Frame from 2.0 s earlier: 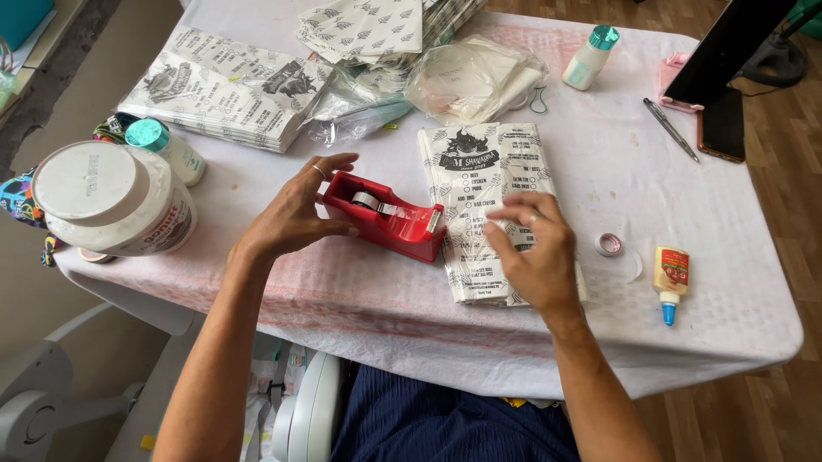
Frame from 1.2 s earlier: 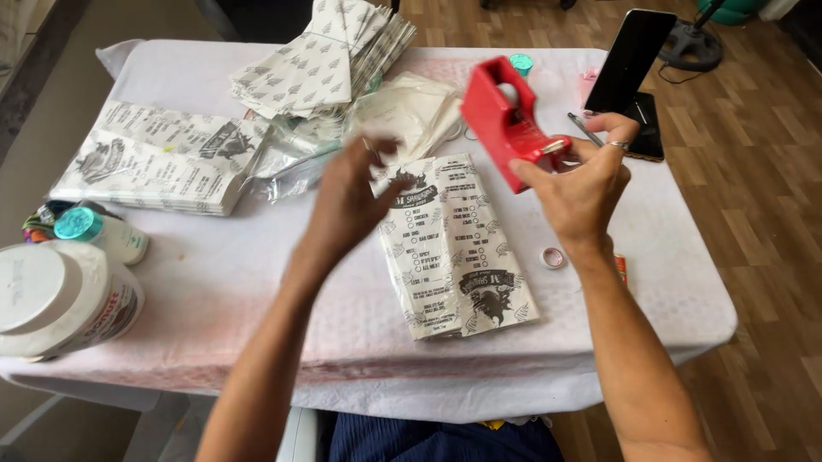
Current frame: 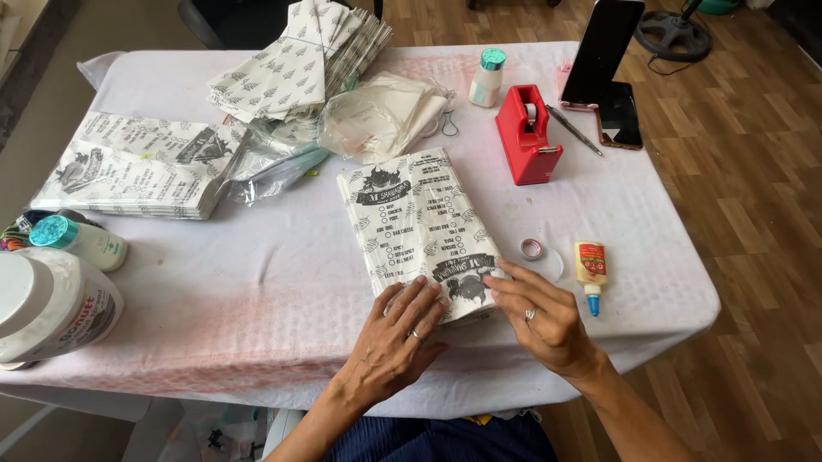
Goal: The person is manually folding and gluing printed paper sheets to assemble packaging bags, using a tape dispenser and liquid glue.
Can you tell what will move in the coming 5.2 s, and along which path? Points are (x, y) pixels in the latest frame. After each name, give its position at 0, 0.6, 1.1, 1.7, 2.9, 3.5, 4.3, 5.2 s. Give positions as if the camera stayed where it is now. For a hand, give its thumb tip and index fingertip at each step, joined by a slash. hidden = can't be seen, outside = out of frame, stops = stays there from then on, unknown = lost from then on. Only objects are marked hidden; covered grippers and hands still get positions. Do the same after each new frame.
plastic-wrapped pack of printed paper bags: (417, 234) (461, 218) (427, 230) (433, 222) (385, 220) (402, 230) (407, 219) (406, 220)
left hand: (446, 339)/(446, 302) (451, 222)/(449, 156) (446, 221)/(428, 101) (422, 201)/(416, 95) (291, 208)/(273, 113) (394, 162)/(405, 150) (387, 159)/(404, 150) (384, 156)/(405, 149)
right hand: (494, 296)/(494, 299) (552, 145)/(550, 134) (439, 240)/(453, 148) (480, 195)/(485, 160) (405, 220)/(398, 143) (428, 161)/(429, 154) (552, 151)/(546, 173) (552, 192)/(556, 196)

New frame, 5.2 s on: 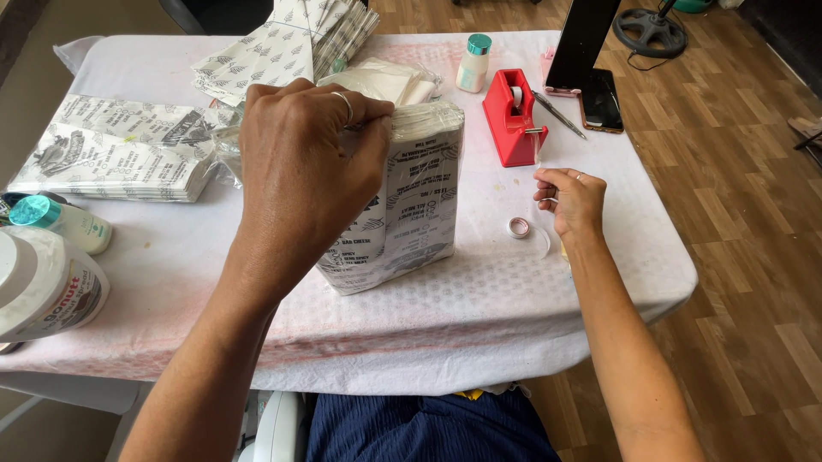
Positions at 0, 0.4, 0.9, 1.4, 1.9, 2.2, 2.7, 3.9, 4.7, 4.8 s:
plastic-wrapped pack of printed paper bags: (396, 199) (396, 199) (372, 210) (363, 214) (362, 218) (374, 219) (375, 228) (391, 187) (389, 207) (385, 203)
strip of clear tape: (537, 153) (524, 155) (480, 164) hidden hidden hidden hidden hidden hidden hidden
left hand: (375, 124)/(395, 119) (378, 124)/(395, 118) (370, 117)/(388, 105) (367, 114)/(353, 145) (411, 164)/(387, 113) (419, 169)/(397, 138) (411, 207)/(400, 187) (390, 182)/(375, 110) (400, 155)/(391, 125) (397, 151)/(387, 117)
right hand: (537, 174)/(541, 178) (590, 157)/(578, 163) (475, 96)/(506, 113) (440, 86)/(430, 93) (438, 66)/(433, 89) (443, 68)/(450, 89) (406, 168)/(408, 181) (449, 80)/(449, 54) (467, 154)/(471, 120) (487, 145)/(496, 117)

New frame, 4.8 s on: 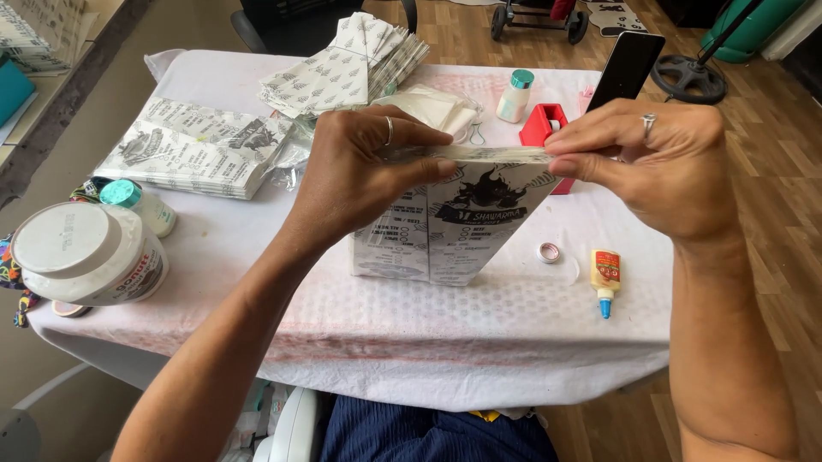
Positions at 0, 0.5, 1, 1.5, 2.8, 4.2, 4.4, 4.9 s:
plastic-wrapped pack of printed paper bags: (443, 216) (451, 214) (434, 220) (447, 214) (459, 250) (515, 159) (502, 195) (427, 228)
left hand: (461, 170)/(455, 140) (456, 171)/(453, 141) (459, 173)/(449, 131) (458, 163)/(454, 140) (477, 247)/(484, 159) (534, 199)/(471, 114) (481, 178)/(455, 136) (368, 190)/(332, 155)
right hand: (541, 172)/(553, 148) (556, 166)/(566, 156) (485, 207)/(474, 151) (562, 168)/(572, 157) (548, 125)/(559, 130) (509, 48)/(519, 43) (465, 82)/(475, 81) (352, 151)/(354, 152)

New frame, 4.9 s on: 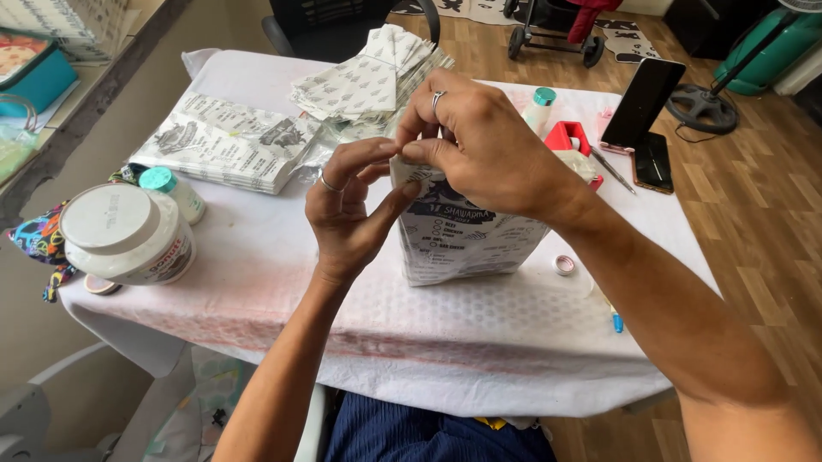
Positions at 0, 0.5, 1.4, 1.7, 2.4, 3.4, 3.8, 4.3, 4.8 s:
plastic-wrapped pack of printed paper bags: (469, 225) (478, 208) (488, 204) (481, 202) (478, 201) (431, 241) (444, 235) (455, 229) (469, 223)
left hand: (414, 186)/(387, 150) (403, 179)/(400, 161) (396, 170)/(397, 157) (396, 168)/(397, 154) (385, 165)/(394, 153) (392, 178)/(381, 155) (398, 193)/(388, 179) (397, 202)/(351, 166) (401, 179)/(407, 164)
right hand: (403, 148)/(407, 148) (526, 69)/(526, 50) (592, 170)/(597, 170) (593, 184)/(598, 187) (649, 159)/(639, 155) (391, 149)/(414, 165) (398, 155)/(384, 180) (390, 178)/(373, 165) (491, 116)/(489, 123)

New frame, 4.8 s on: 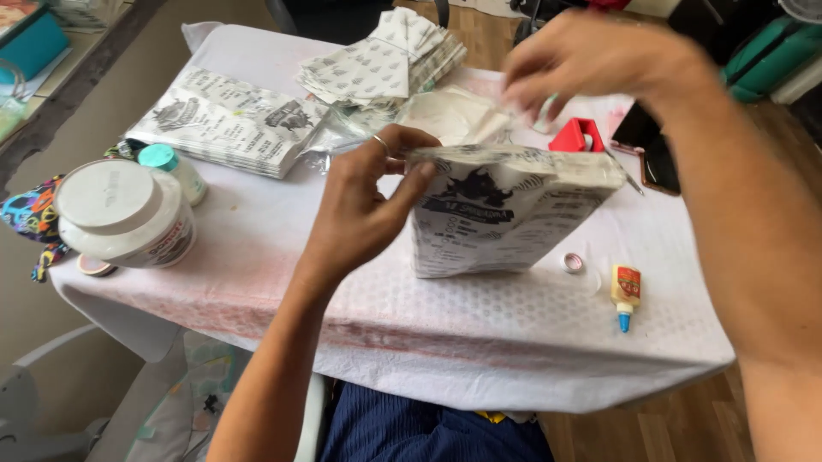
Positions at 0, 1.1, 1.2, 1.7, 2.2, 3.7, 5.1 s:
plastic-wrapped pack of printed paper bags: (501, 209) (515, 188) (514, 188) (522, 188) (494, 195) (503, 192) (542, 190)
left hand: (433, 161)/(438, 146) (453, 143)/(442, 121) (453, 143)/(441, 122) (457, 147)/(446, 112) (464, 157)/(453, 112) (466, 140)/(480, 84) (540, 135)/(540, 131)
right hand: (518, 100)/(513, 108) (614, 174)/(616, 181) (612, 178)/(614, 183) (639, 200)/(635, 197) (563, 117)/(560, 132) (542, 155)/(524, 127) (612, 165)/(623, 166)

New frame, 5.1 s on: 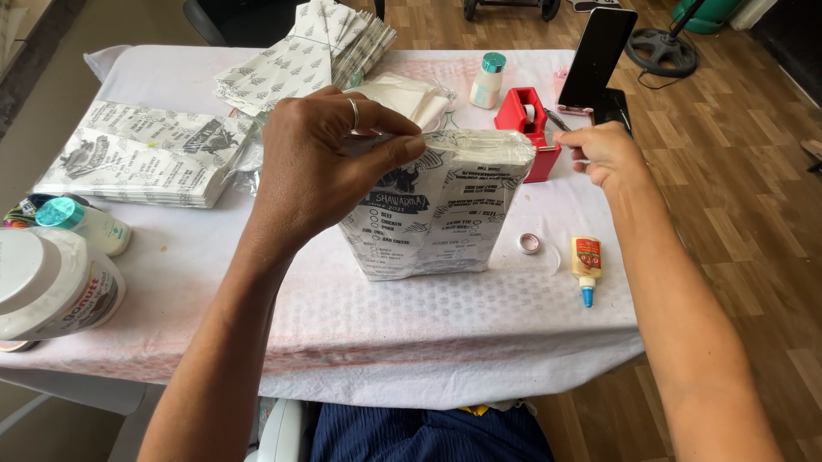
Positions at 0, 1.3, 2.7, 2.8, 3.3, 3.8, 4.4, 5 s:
plastic-wrapped pack of printed paper bags: (434, 203) (403, 226) (416, 220) (419, 208) (380, 252) (375, 255) (366, 252) (367, 251)
left hand: (420, 144)/(418, 140) (366, 183)/(390, 150) (415, 157)/(390, 67) (396, 129)/(360, 49) (372, 234)/(362, 198) (379, 264)/(374, 229) (373, 263)/(371, 228) (374, 264)/(360, 220)
right hand: (551, 141)/(562, 140) (438, 136)/(435, 134) (458, 176)/(439, 127) (445, 179)/(439, 123) (460, 228)/(463, 195) (404, 275)/(388, 237) (325, 173)/(326, 164) (343, 173)/(346, 168)

